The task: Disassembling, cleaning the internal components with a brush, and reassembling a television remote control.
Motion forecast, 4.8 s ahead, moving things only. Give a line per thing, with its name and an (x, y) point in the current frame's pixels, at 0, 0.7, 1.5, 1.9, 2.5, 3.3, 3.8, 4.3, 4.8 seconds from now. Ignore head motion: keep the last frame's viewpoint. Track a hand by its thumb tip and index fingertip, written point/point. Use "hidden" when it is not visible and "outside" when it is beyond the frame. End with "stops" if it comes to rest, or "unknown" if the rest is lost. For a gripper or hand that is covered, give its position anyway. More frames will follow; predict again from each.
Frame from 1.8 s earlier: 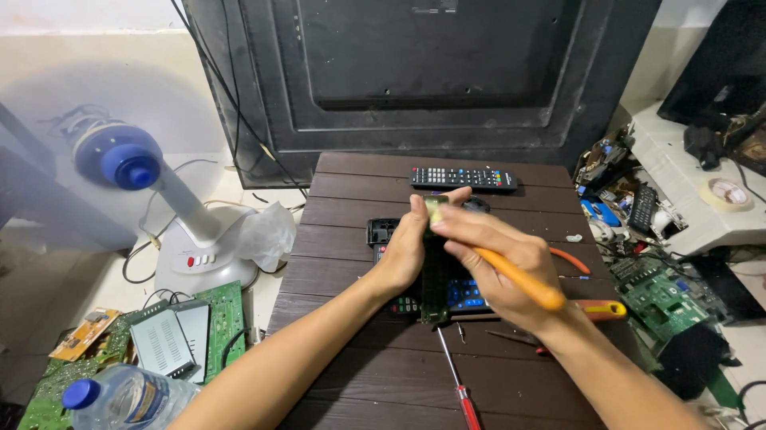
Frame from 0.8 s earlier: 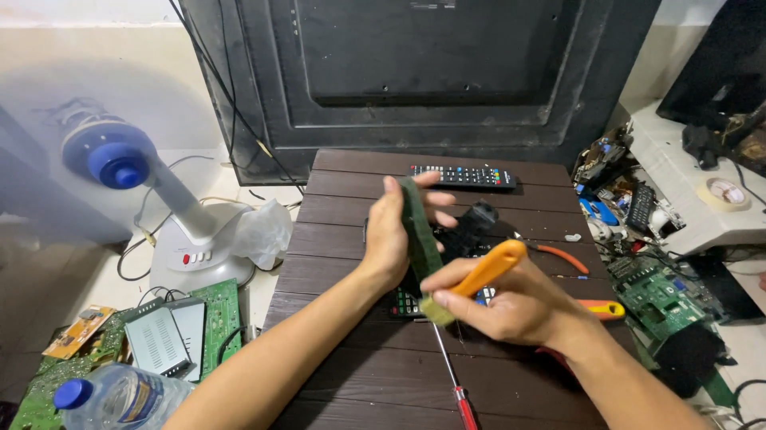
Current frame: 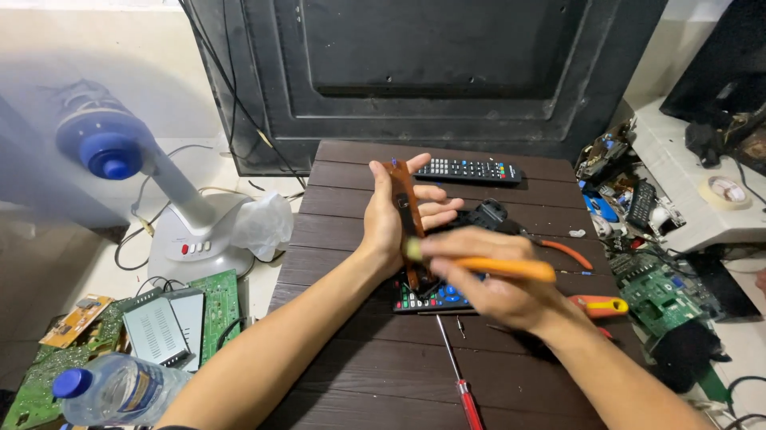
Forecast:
orange-handled paintbrush: (481, 263) (483, 256) (475, 262) (477, 242) (493, 229) (485, 224) (593, 203) (526, 251) (495, 288)
long green and brown remote circuit board: (409, 225) (410, 226) (402, 216) (399, 219) (389, 209) (360, 209) (342, 210) stops
black remote front casing: (461, 238) (461, 238) (461, 238) (461, 238) (461, 238) (461, 238) (510, 255) (498, 194) (488, 194)
left hand: (362, 163)/(422, 154) (359, 165)/(423, 155) (346, 168)/(407, 152) (342, 170)/(401, 155) (324, 162)/(386, 145) (390, 191)/(362, 169) (453, 265)/(442, 234) (433, 178)/(474, 200) (405, 185)/(473, 197)
right hand: (436, 266)/(424, 257) (444, 256)/(430, 244) (442, 260)/(431, 252) (459, 251)/(452, 243) (478, 232)/(477, 231) (473, 225)/(479, 229) (551, 185)/(544, 166) (488, 240)/(483, 225) (454, 274)/(444, 255)

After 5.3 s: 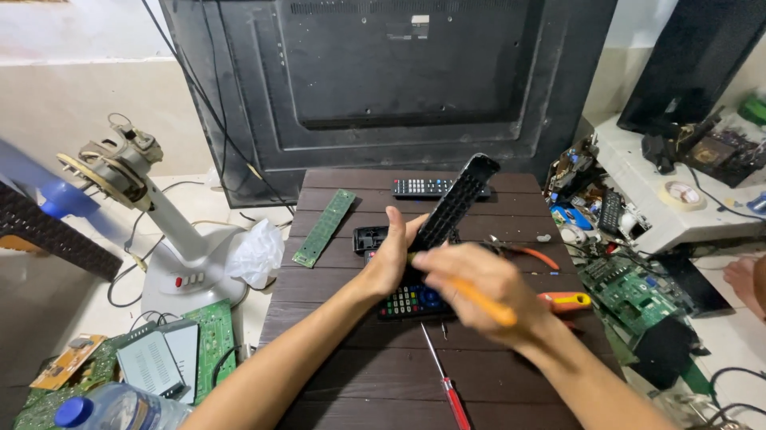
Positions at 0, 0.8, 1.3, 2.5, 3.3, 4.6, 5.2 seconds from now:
orange-handled paintbrush: (462, 288) (514, 249) (516, 248) (525, 252) (518, 251) (501, 256) (454, 303)
black remote front casing: (452, 210) (454, 218) (454, 222) (454, 212) (458, 214) (450, 209) (440, 199)
left hand: (384, 205)/(454, 228) (399, 204)/(450, 211) (392, 205)/(454, 215) (415, 220)/(447, 220) (421, 221)/(452, 228) (411, 219)/(446, 226) (401, 224)/(435, 217)
right hand: (430, 274)/(420, 261) (485, 230)/(469, 216) (483, 231)/(470, 216) (492, 224)/(480, 212) (493, 225)/(480, 213) (468, 245)/(452, 233) (426, 291)/(415, 265)

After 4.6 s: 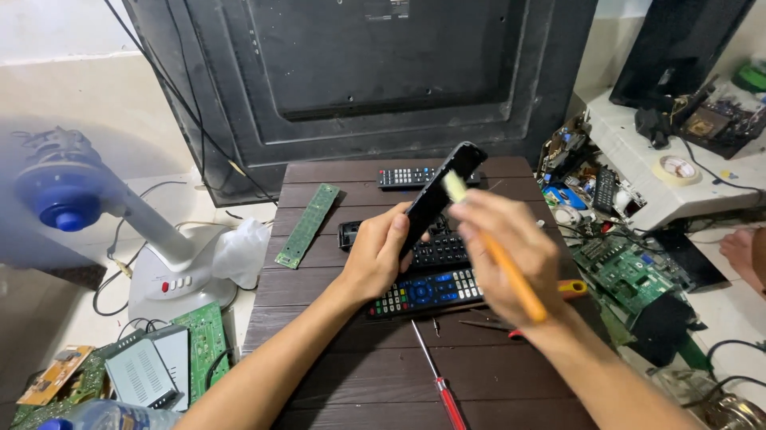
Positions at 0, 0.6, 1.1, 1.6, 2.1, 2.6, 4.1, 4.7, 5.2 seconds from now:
orange-handled paintbrush: (493, 247) (446, 299) (459, 283) (469, 271) (469, 282) (466, 291) (473, 277) (479, 258) (475, 257)
black remote front casing: (436, 201) (425, 191) (417, 192) (421, 194) (424, 194) (423, 194) (422, 193) (436, 210) (434, 207)
left hand: (399, 211)/(436, 216) (387, 218)/(424, 208) (392, 215)/(422, 200) (384, 213)/(431, 209) (395, 218)/(427, 214) (387, 215)/(425, 206) (409, 218)/(422, 212) (424, 225)/(437, 218) (423, 224)/(433, 220)
right hand: (459, 237)/(441, 225) (416, 286)/(403, 261) (429, 270)/(419, 249) (433, 261)/(423, 245) (433, 269)/(425, 249) (432, 276)/(424, 259) (437, 271)/(434, 252) (435, 262)/(431, 249) (432, 262)/(428, 249)

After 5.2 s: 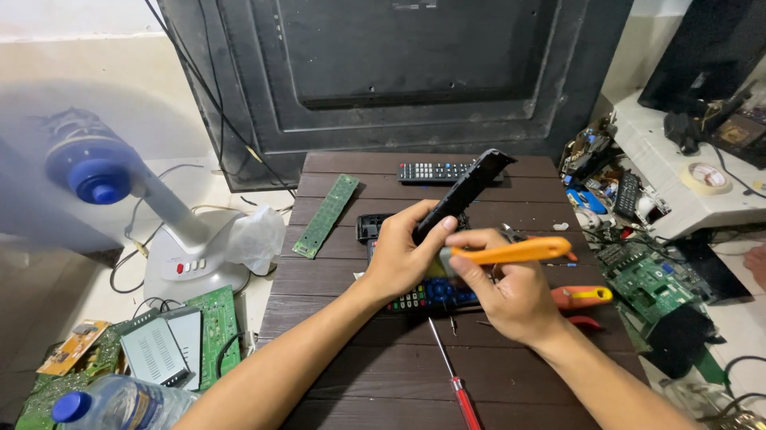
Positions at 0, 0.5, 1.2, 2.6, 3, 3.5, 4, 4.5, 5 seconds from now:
orange-handled paintbrush: (498, 254) (516, 245) (484, 263) (513, 257) (510, 263) (505, 267) (488, 286) (535, 255) (532, 256)
left hand: (445, 218)/(455, 215) (441, 215)/(453, 218) (443, 214)/(454, 220) (434, 211)/(453, 219) (404, 200)/(452, 201) (418, 205)/(458, 207) (422, 202)/(457, 210) (432, 210)/(464, 227) (431, 211)/(462, 224)
right hand: (454, 257)/(450, 244) (465, 247)/(459, 230) (439, 269)/(436, 255) (455, 252)/(455, 231) (468, 242)/(460, 226) (466, 244)/(458, 230) (454, 258)/(437, 251) (500, 229)/(488, 213) (498, 231)/(485, 216)

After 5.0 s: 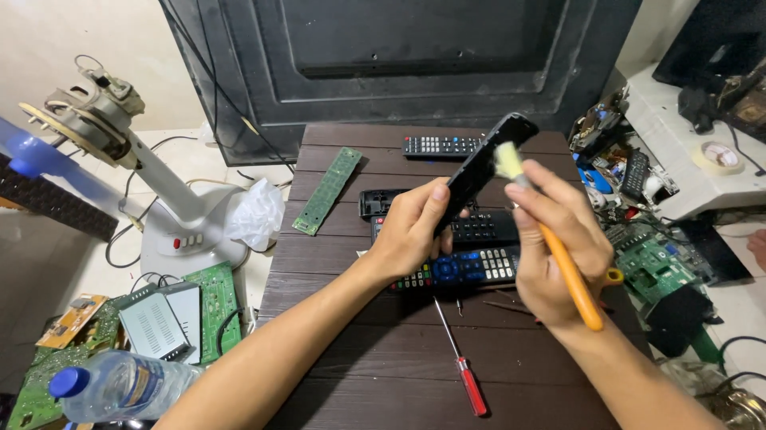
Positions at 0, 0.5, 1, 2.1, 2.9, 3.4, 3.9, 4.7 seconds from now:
orange-handled paintbrush: (549, 235) (518, 250) (510, 257) (515, 259) (527, 244) (507, 259) (494, 275) (523, 237)
left hand: (439, 185)/(472, 200) (437, 185)/(467, 200) (438, 186)/(467, 195) (444, 184)/(464, 190) (436, 181)/(459, 181) (420, 177)/(463, 183) (433, 185)/(460, 185) (439, 183)/(461, 185)
right hand: (514, 208)/(500, 192) (480, 230)/(466, 215) (470, 238)/(453, 225) (463, 237)/(463, 217) (487, 220)/(486, 202) (472, 237)/(458, 221) (459, 264)/(445, 241) (486, 225)/(482, 201)

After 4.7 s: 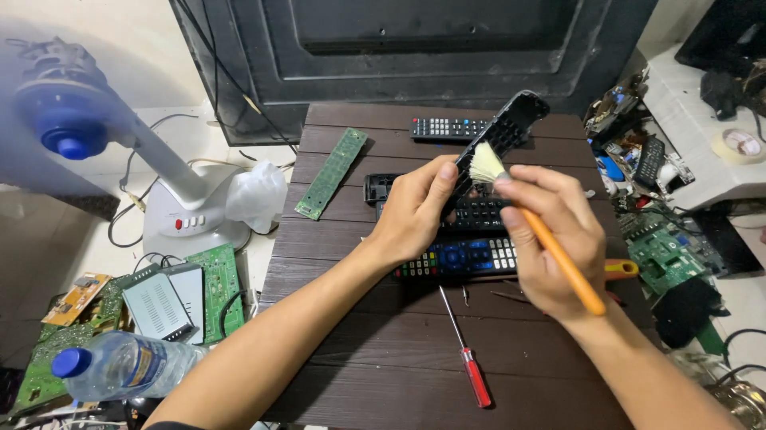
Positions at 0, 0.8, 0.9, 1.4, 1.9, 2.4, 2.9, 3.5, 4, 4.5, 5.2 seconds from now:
orange-handled paintbrush: (539, 227) (500, 275) (516, 259) (529, 246) (583, 215) (585, 206) (551, 226) (501, 268) (490, 280) (534, 245) (628, 208)
black remote front casing: (488, 152) (480, 155) (483, 152) (491, 161) (479, 159) (477, 178) (476, 165) (469, 159) (453, 150) (472, 153) (486, 167)
left hand: (451, 168)/(473, 171) (443, 169)/(477, 162) (445, 168)/(480, 162) (443, 166)/(476, 171) (466, 186)/(462, 178) (431, 170)/(491, 175) (418, 169)/(488, 170) (420, 161)/(479, 172) (409, 146)/(464, 176) (434, 158)/(480, 180) (459, 175)/(481, 207)
right hand: (499, 214)/(496, 188) (452, 255)/(439, 237) (466, 242)/(456, 226) (493, 225)/(482, 207) (546, 189)/(561, 160) (539, 188)/(537, 161) (508, 209)/(505, 184) (469, 256)/(453, 237) (461, 264)/(446, 243) (497, 228)/(488, 206) (583, 177)/(588, 153)

